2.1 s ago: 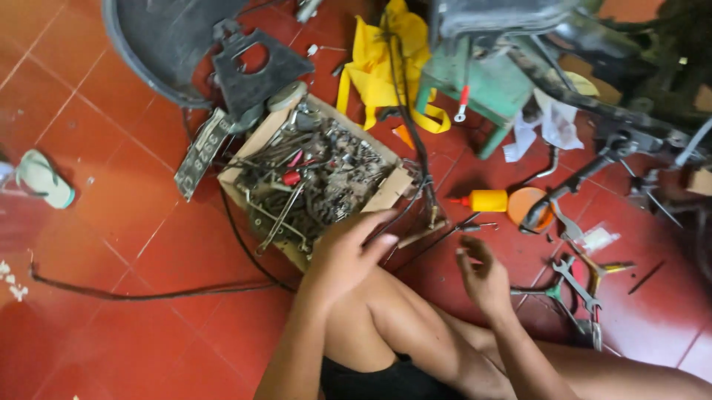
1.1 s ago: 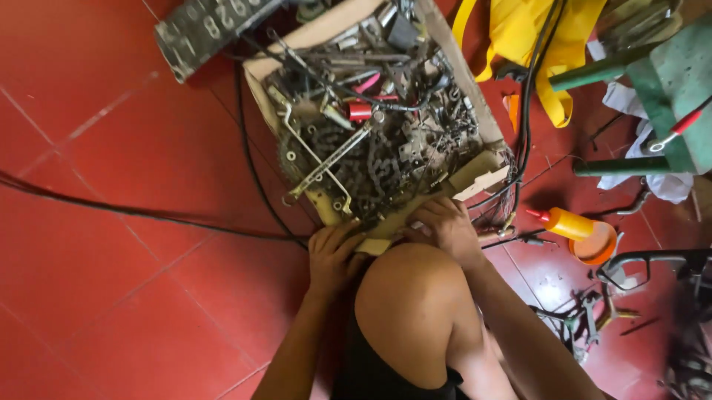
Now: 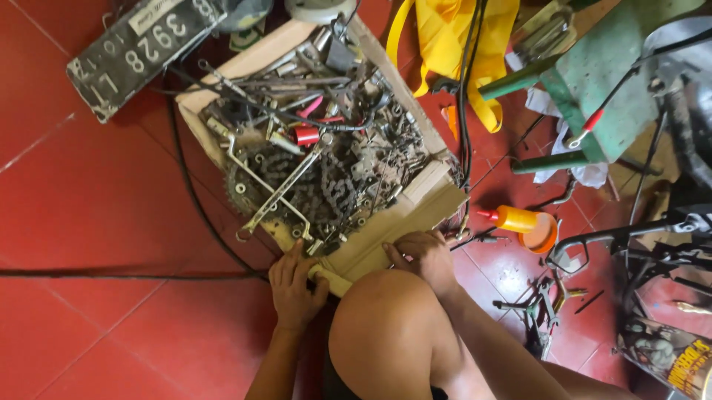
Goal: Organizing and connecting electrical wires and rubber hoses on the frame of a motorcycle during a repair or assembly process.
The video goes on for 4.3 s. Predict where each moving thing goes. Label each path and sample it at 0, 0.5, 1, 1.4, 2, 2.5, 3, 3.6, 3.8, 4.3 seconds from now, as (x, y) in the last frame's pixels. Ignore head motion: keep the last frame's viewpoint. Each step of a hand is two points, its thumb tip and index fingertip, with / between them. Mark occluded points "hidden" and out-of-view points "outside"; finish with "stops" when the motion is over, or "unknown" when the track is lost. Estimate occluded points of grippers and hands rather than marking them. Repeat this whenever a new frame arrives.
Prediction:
long metal pincers: (303, 83) (303, 83) (303, 83) (303, 83) (303, 83) (291, 99) (328, 77) (383, 159) (405, 170) (495, 241)
right hand: (386, 244)/(398, 258) (381, 247)/(387, 252) (384, 243)/(384, 241) (364, 222)/(362, 215) (287, 120)/(290, 90) (293, 132)/(308, 107) (333, 90)/(348, 111) (394, 133)/(380, 148) (427, 152)/(409, 165) (518, 249)/(491, 250)

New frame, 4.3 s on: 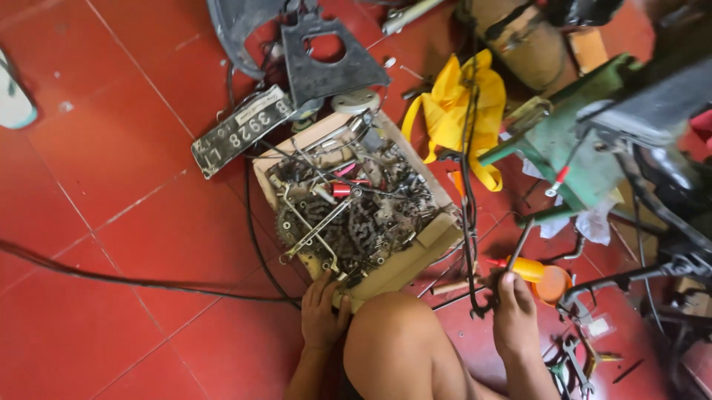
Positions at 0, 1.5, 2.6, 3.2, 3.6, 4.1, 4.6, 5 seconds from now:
long metal pincers: (495, 272) outside outside outside outside outside outside outside
small metal spring: (500, 286) (500, 286) (500, 286) (500, 286) (500, 286) (497, 292) (585, 308) (614, 275)
left hand: (345, 296)/(339, 281) outside (647, 338)/(636, 326) (587, 384)/(582, 376) (569, 359)/(565, 342) (495, 299)/(495, 293) (591, 318)/(584, 308) (623, 288)/(614, 275)
right hand: (510, 274)/(490, 277) outside outside outside outside outside outside outside

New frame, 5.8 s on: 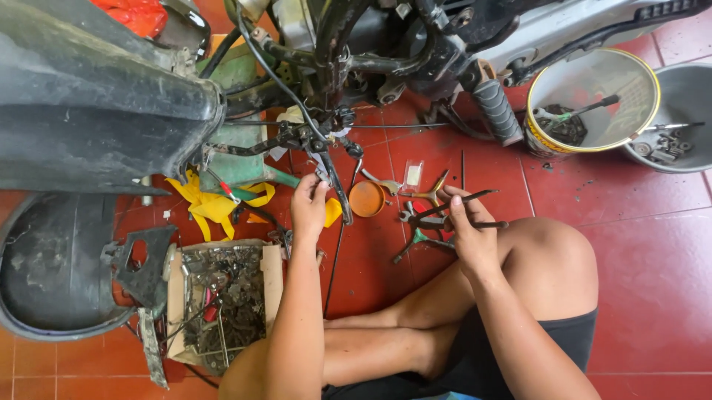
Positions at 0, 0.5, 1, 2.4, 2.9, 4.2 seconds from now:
long metal pincers: (454, 213) (446, 217) (368, 170) (346, 161) (389, 178) (378, 181)
small metal spring: (322, 174) (319, 169) (313, 175) (307, 179) (293, 183) (289, 178)
left hand: (323, 184)/(324, 178) (325, 182)/(324, 176) (329, 182)/(326, 174) (328, 180)/(328, 172) (318, 179)/(321, 168) (308, 177)/(322, 180)
right hand: (453, 196)/(446, 187) (449, 201)/(437, 199) (385, 147)/(378, 143) (369, 119)/(363, 148) (431, 161)/(417, 185) (410, 199)/(408, 182)

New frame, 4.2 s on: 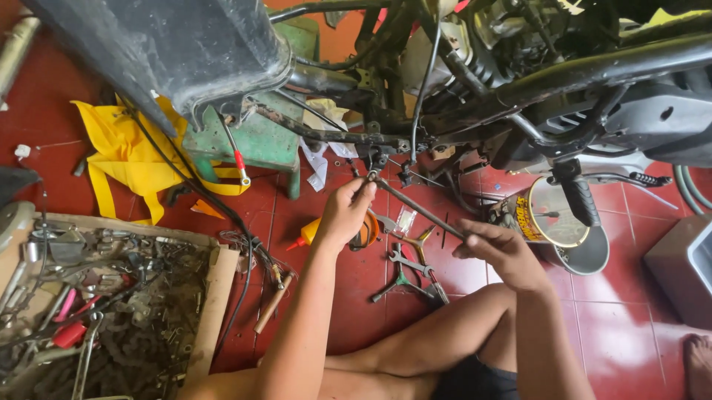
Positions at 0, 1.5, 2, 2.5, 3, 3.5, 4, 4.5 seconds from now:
long metal pincers: (428, 216) (435, 181) (435, 184) (422, 227) (424, 244) (428, 245) (425, 244) (417, 256)
left hand: (372, 186)/(377, 194) (380, 176)/(378, 175) (382, 175)/(373, 172) (372, 177)/(374, 169) stops
right hand: (469, 242)/(459, 225) (458, 194)/(457, 187) (464, 200)/(463, 195) (440, 242)/(443, 229) (443, 256)/(444, 246) (444, 255)/(446, 250) (438, 245)/(439, 241) (435, 240)/(429, 234)

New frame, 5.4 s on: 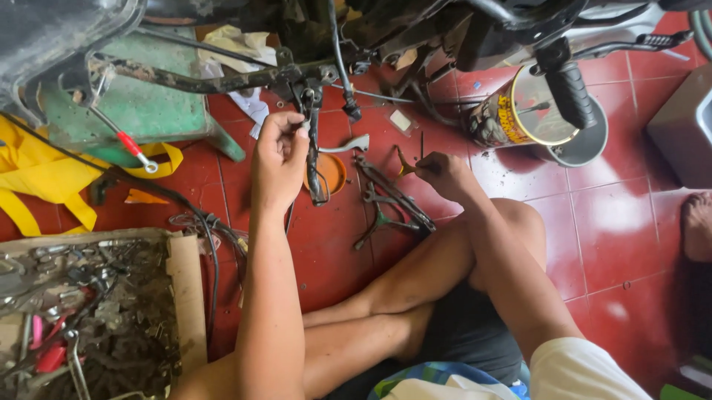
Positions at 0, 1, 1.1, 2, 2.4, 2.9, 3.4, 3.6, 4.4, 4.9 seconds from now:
small metal spring: (300, 126) (303, 127) (304, 127) (304, 135) (285, 134) (270, 144) (294, 153) (292, 139) (324, 128) (302, 146)
yellow Y-shaped socket wrench: (408, 168) (407, 166) (407, 166) (305, 137) (297, 129) (324, 133) (311, 127) (330, 136) (421, 170) (397, 170)
left hand: (300, 132)/(299, 120) (314, 131)/(307, 120) (317, 133)/(309, 118) (312, 140)/(312, 131) (277, 126)/(287, 117) (274, 134)/(290, 145) (291, 143)/(304, 139) (296, 136)/(301, 122) (329, 135)/(322, 122) (309, 155)/(306, 141)
right hand: (416, 173)/(420, 166) (397, 173)/(397, 167) (395, 173)/(395, 166) (298, 160)/(312, 147) (293, 149)/(314, 139) (309, 147)/(335, 136) (297, 134)/(314, 137) (315, 149)/(318, 143) (413, 169)/(402, 180) (397, 165)/(395, 183)

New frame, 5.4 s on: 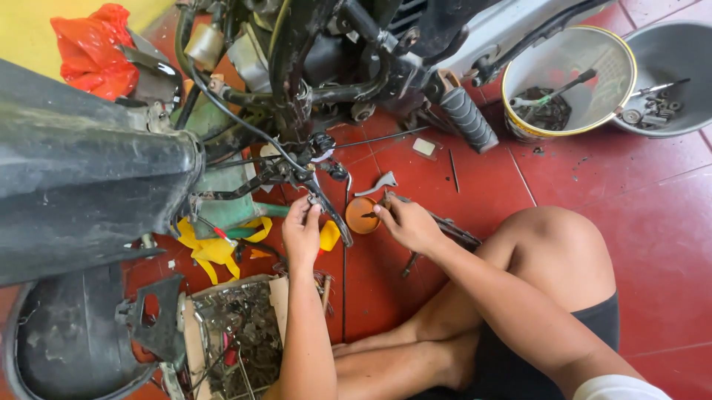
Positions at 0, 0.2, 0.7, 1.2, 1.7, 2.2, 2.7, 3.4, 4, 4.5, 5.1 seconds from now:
small metal spring: (313, 200) (313, 198) (311, 197) (312, 197) (309, 196) (310, 193) (307, 204) (311, 198) (308, 195) (300, 200) (299, 205)
yellow Y-shaped socket wrench: (384, 208) (381, 206) (333, 195) (325, 197) (331, 193) (337, 184) (276, 203) (328, 196) (334, 183) (310, 185) (284, 226)
left hand: (315, 208)/(313, 198) (316, 205)/(313, 194) (314, 204)/(312, 194) (316, 202)/(311, 196) (311, 203)/(308, 195) (314, 202)/(309, 193) (314, 205)/(311, 199) (314, 203)/(310, 193) (313, 202)/(307, 194) (309, 205)/(303, 198) (301, 207)/(301, 196)
right hand: (375, 208)/(388, 217) (377, 211)/(381, 213) (324, 196)/(316, 188) (320, 197)/(314, 190) (329, 191)/(322, 185) (331, 185)/(323, 179) (268, 206)/(265, 206) (329, 194)/(321, 189) (331, 182)/(326, 180) (300, 183)/(304, 186) (281, 230)/(281, 226)

